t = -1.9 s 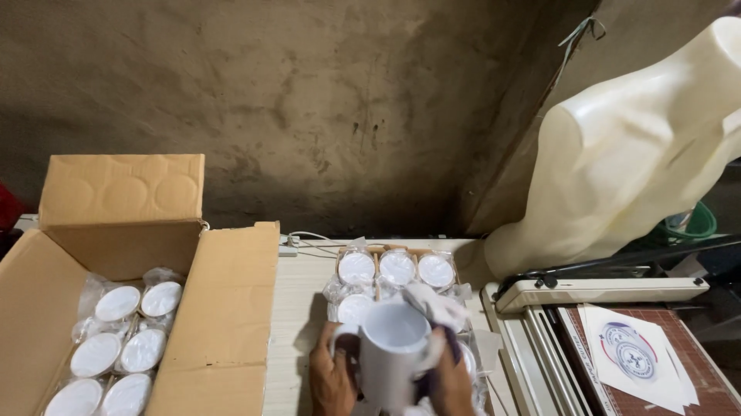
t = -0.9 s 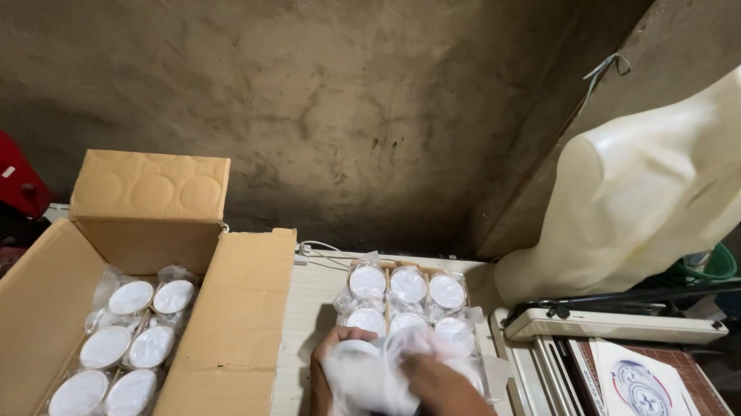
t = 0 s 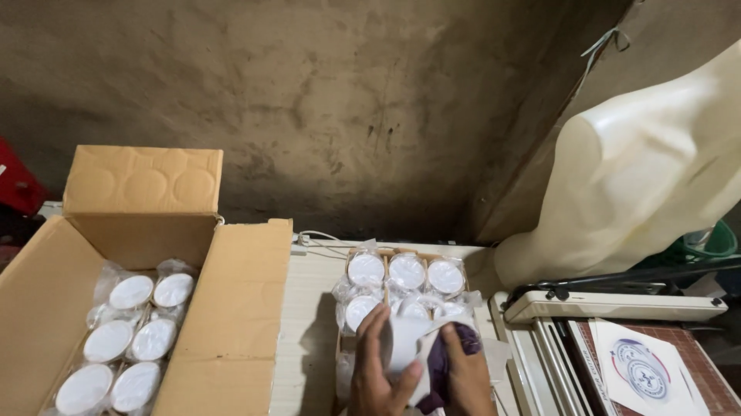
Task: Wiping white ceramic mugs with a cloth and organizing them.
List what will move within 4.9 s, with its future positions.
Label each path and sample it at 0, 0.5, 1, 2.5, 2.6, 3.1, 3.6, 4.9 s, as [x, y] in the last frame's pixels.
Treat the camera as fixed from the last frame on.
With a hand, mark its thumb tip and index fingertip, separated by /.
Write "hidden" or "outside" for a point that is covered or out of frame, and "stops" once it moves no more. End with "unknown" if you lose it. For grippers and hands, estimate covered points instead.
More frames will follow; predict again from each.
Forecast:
white ceramic mug: [405, 350] [399, 370] [401, 342] [372, 331] [372, 335] [390, 339] [395, 342] [385, 311]
white and purple cloth: [447, 356] [413, 408] [418, 372] [413, 324] [401, 328] [418, 332] [421, 350] [415, 287]
left hand: [415, 361]/[383, 311] [378, 349]/[385, 325] [373, 324]/[380, 308] [350, 312]/[385, 308] [354, 312]/[389, 314] [365, 319]/[377, 310] [369, 319]/[381, 309] [362, 315]/[362, 295]
right hand: [449, 332]/[443, 343] [414, 370]/[417, 348] [392, 383]/[400, 353] [400, 366]/[393, 337] [394, 377]/[390, 351] [388, 340]/[392, 342] [389, 385]/[386, 351] [409, 286]/[399, 286]

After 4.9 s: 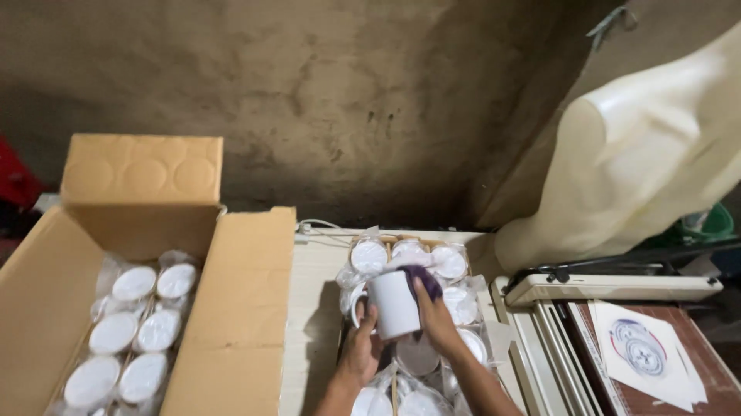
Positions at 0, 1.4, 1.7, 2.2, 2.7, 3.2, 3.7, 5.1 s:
white ceramic mug: [393, 305] [399, 356] [394, 338] [394, 327] [390, 313] [372, 312] [405, 297] [442, 304]
white and purple cloth: [424, 284] [412, 319] [436, 334] [423, 349] [444, 314] [421, 309] [464, 322] [464, 322]
clear plastic bag: hidden hidden hidden hidden [374, 362] [374, 362] [374, 362] [363, 303]
left hand: [370, 308]/[370, 290] [376, 315]/[390, 312] [383, 298]/[391, 286] [375, 300]/[384, 300] [371, 302]/[373, 291] [344, 298]/[353, 286] [367, 316]/[364, 315] [323, 294]/[346, 284]
right hand: [418, 282]/[407, 282] [405, 359]/[403, 337] [407, 358]/[402, 344] [390, 357]/[388, 344] [429, 291]/[419, 307] [423, 329]/[428, 313] [420, 297]/[417, 279] [485, 300]/[449, 277]

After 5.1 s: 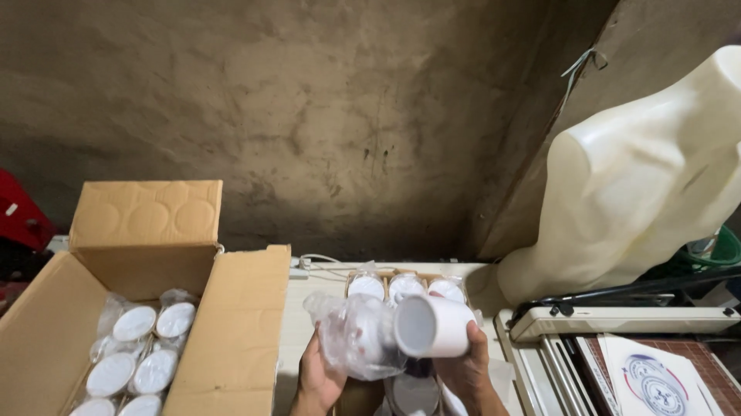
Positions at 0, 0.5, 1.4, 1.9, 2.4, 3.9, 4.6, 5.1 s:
white ceramic mug: [434, 326] [418, 335] [400, 362] [404, 328] [399, 323] [404, 363] [376, 346] [372, 349]
clear plastic bag: [354, 333] [363, 321] [367, 305] [405, 300] [395, 295] [411, 358] [388, 351] [368, 348]
left hand: [317, 326]/[340, 314] [322, 320]/[322, 314] [383, 331]/[380, 338] [397, 355]/[377, 341] [394, 367]/[382, 336] [374, 351]/[382, 319] [342, 322]/[378, 308] unknown
right hand: [475, 318]/[440, 297] [439, 338]/[430, 299] [381, 392]/[401, 333] [388, 353]/[437, 312] [406, 338]/[426, 317] [414, 414]/[410, 337] [422, 370]/[430, 311] [395, 347]/[397, 337]

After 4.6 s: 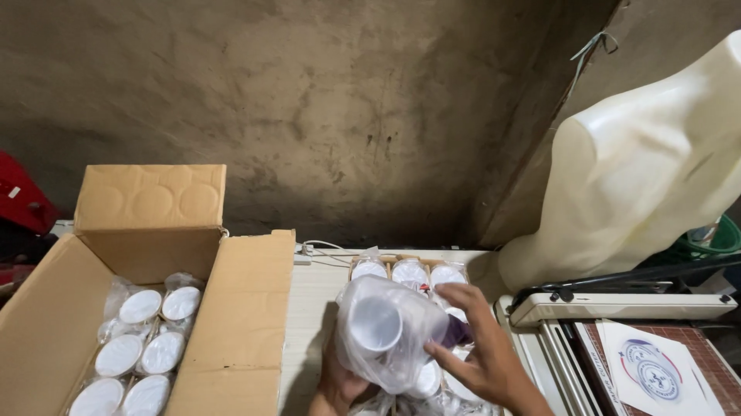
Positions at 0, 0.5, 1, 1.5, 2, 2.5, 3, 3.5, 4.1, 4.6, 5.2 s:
white ceramic mug: [377, 332] [372, 335] [368, 337] [372, 328] [373, 334] [379, 352] [368, 339] [377, 329] [358, 348] [394, 350] [364, 336]
clear plastic bag: [391, 335] [371, 332] [380, 326] [380, 322] [378, 338] [380, 358] [364, 337] [374, 329] [364, 341] [396, 352] [367, 350]
right hand: [423, 354]/[431, 297] [396, 333]/[399, 322] [376, 370]/[376, 330] [425, 350]/[436, 274] [389, 328]/[398, 320] [380, 335]/[396, 329] [377, 373]/[381, 327] [393, 326]/[398, 292] [403, 323]/[397, 312] [408, 315]/[380, 319] [391, 328]/[381, 306]

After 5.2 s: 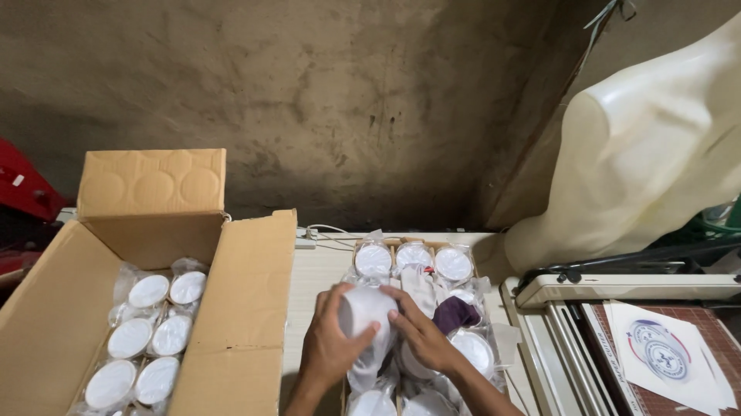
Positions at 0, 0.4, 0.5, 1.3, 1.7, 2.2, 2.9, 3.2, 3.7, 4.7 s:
white ceramic mug: [367, 321] [373, 345] [373, 346] [375, 360] stops
clear plastic bag: [369, 335] [378, 348] [379, 350] [374, 369] stops
white ceramic mug: [415, 362] [415, 362] [415, 362] [414, 362] [412, 358] [413, 359] [415, 361] [414, 363] [422, 357] [401, 298]
clear plastic bag: [416, 372] [416, 372] [416, 372] [411, 370] [410, 368] [412, 370] [414, 370] [413, 370] [422, 364] [414, 292]
left hand: [377, 325]/[349, 284] [383, 368]/[380, 313] [382, 373]/[383, 318] [402, 327]/[408, 313] [403, 317]/[417, 305] [402, 313]/[416, 301] [403, 309]/[415, 299] [403, 309]/[416, 300] [404, 310]/[417, 301] [364, 296]/[394, 283]
right hand: [394, 312]/[384, 290] [402, 309]/[396, 293] [406, 309]/[401, 294] [409, 376]/[417, 340] [410, 380]/[405, 345] [425, 389]/[402, 344] [426, 389]/[402, 352] [430, 383]/[402, 352] [446, 394]/[416, 345] [451, 320]/[445, 314]

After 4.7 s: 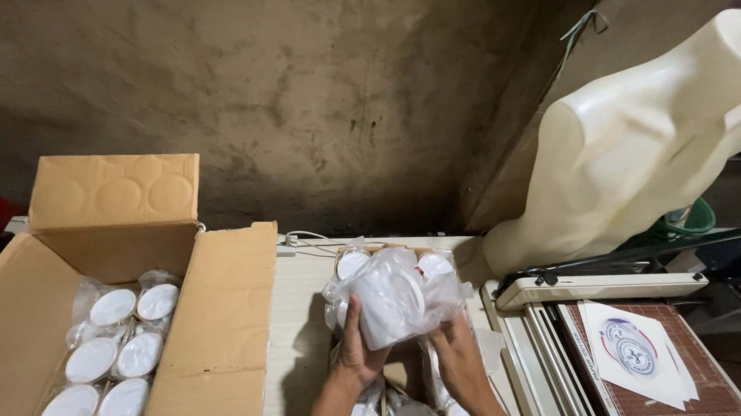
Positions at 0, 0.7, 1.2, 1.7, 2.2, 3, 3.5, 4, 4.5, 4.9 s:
white and purple cloth: hidden hidden [430, 300] [430, 300] [430, 300] [461, 286] [392, 310] [381, 309] [430, 348] [420, 307]
white ceramic mug: [390, 307] [406, 309] [448, 278] [450, 281] [411, 318] [372, 308] [352, 301] [351, 304] [379, 317] [376, 326]
clear plastic bag: [403, 300] [380, 302] [424, 365] [409, 355] [409, 384] stops
left hand: [352, 304]/[380, 290] [343, 302]/[340, 290] [416, 357]/[416, 354] [426, 361]/[425, 360] [383, 300]/[394, 282] [345, 294]/[358, 288] [342, 307]/[339, 276] [343, 296]/[341, 273] [352, 307]/[377, 296] [350, 308]/[374, 298]
right hand: [438, 327]/[432, 321] [443, 299]/[435, 320] [494, 290]/[473, 306] [495, 290]/[473, 305] [458, 284]/[442, 308] [449, 310]/[446, 289] [381, 332]/[375, 296] [384, 330]/[388, 293] [436, 311]/[419, 304] [417, 293]/[398, 291]

